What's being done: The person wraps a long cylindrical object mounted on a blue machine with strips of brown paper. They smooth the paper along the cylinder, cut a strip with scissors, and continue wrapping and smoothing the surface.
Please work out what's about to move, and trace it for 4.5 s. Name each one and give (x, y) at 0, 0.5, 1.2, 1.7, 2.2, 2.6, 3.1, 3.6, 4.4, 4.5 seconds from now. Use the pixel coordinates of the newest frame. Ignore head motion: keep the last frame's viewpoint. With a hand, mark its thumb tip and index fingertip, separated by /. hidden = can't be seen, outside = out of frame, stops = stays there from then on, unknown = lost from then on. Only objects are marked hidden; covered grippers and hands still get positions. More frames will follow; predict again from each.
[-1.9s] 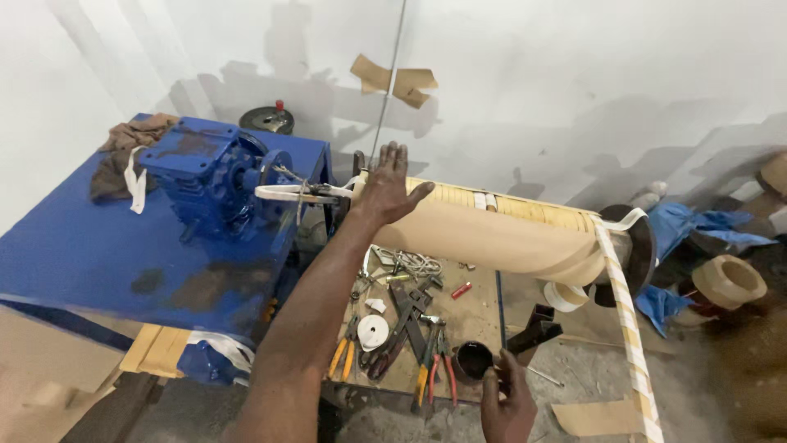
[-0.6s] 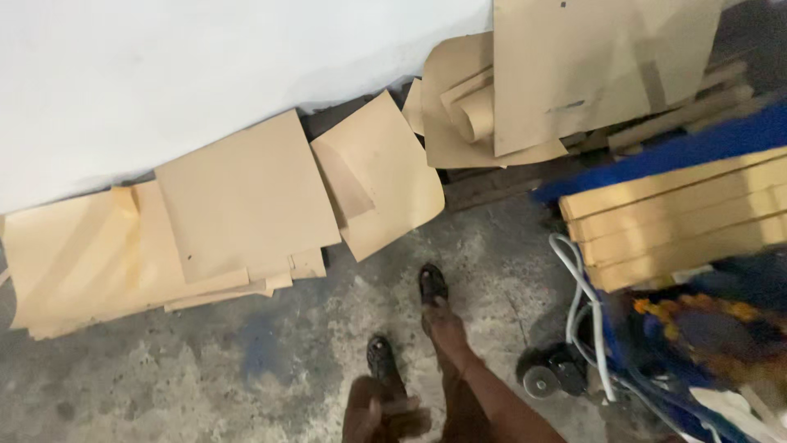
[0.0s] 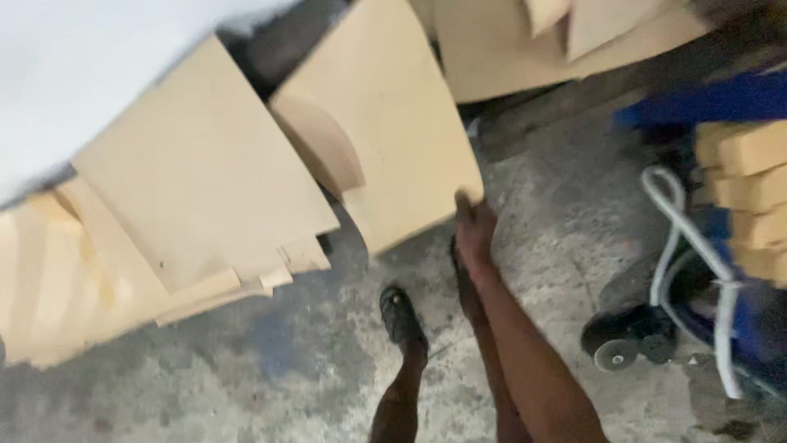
brown paper sheet, trimmed to a strip: (384, 129) outside outside outside outside outside outside outside outside outside
left hand: (364, 382)/(373, 372) outside outside outside outside outside outside outside outside outside
right hand: (462, 187)/(459, 191) outside outside outside outside outside outside outside outside outside

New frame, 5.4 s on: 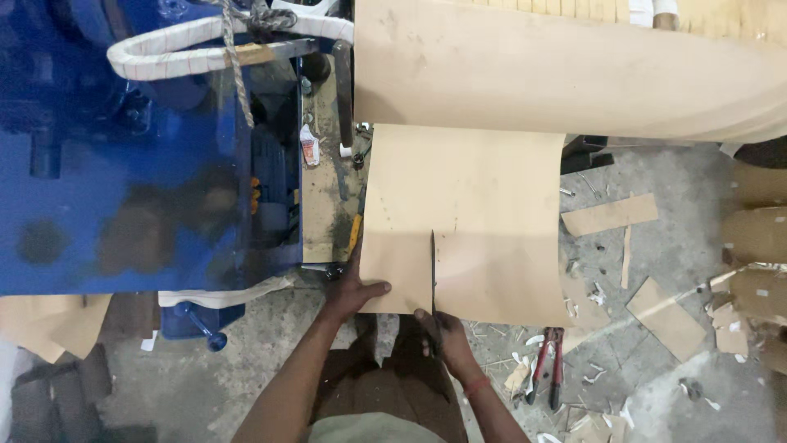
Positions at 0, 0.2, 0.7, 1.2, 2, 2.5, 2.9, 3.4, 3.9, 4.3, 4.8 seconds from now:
brown paper sheet, trimmed to a strip: (461, 224) (466, 226) (458, 230) (435, 242) (384, 233) (428, 247) (557, 302) (421, 221) (414, 252) (479, 209) (418, 209)
large dark scissors: (434, 298) (436, 287) (455, 263) (487, 246) (514, 192) (627, 245) (759, 369) hidden hidden hidden hidden
left hand: (389, 288)/(365, 239) (389, 293)/(367, 241) (379, 301)/(359, 247) (372, 314)/(352, 257) (361, 316)/(350, 251) (383, 314)/(383, 253) (456, 335)/(493, 273) (380, 258)/(381, 230) (343, 282)/(347, 251) (351, 253)/(355, 233) (404, 236)/(403, 232)
right hand: (421, 310)/(421, 325) (426, 297)/(420, 319) (420, 271)/(407, 290) (415, 245)/(407, 269) (420, 190)/(413, 217) (485, 232)/(471, 246) (665, 331)/(622, 321) (471, 294)/(473, 307) (481, 218)/(469, 206) (535, 217)/(538, 213) (475, 229)/(476, 225)

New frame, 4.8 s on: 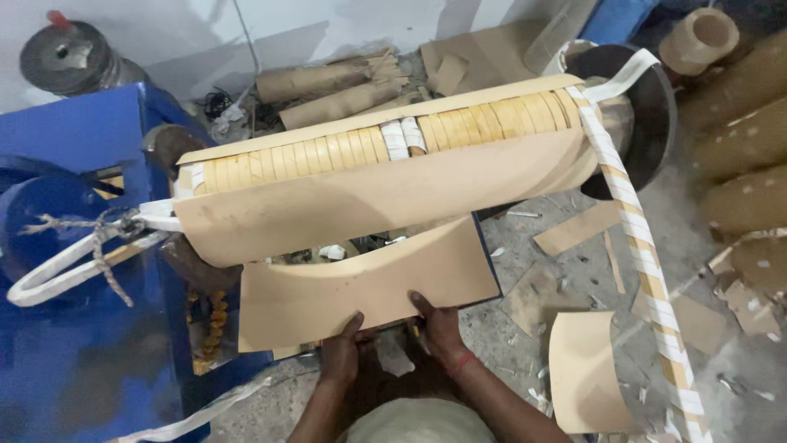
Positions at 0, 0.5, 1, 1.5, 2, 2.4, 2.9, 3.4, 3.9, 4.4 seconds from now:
brown paper sheet, trimmed to a strip: (363, 289) (380, 308) (351, 320) (396, 362) (353, 357) (345, 359) (334, 357) stops
left hand: (357, 316)/(359, 311) (371, 380)/(359, 348) (346, 350)/(347, 326) (360, 363)/(383, 337) (342, 305)/(328, 276) (317, 303)/(303, 280) (324, 294)/(317, 267) (326, 321)/(322, 286) (325, 330)/(319, 288) (324, 326)/(319, 280)
right hand: (414, 297)/(416, 291) (423, 318)/(421, 313) (413, 339)/(412, 319) (415, 332)/(411, 325) (419, 320)/(428, 300) (448, 317)/(463, 277) (443, 298)/(464, 273) (446, 286)/(450, 285) (426, 262)/(409, 236) (409, 320)/(390, 295)

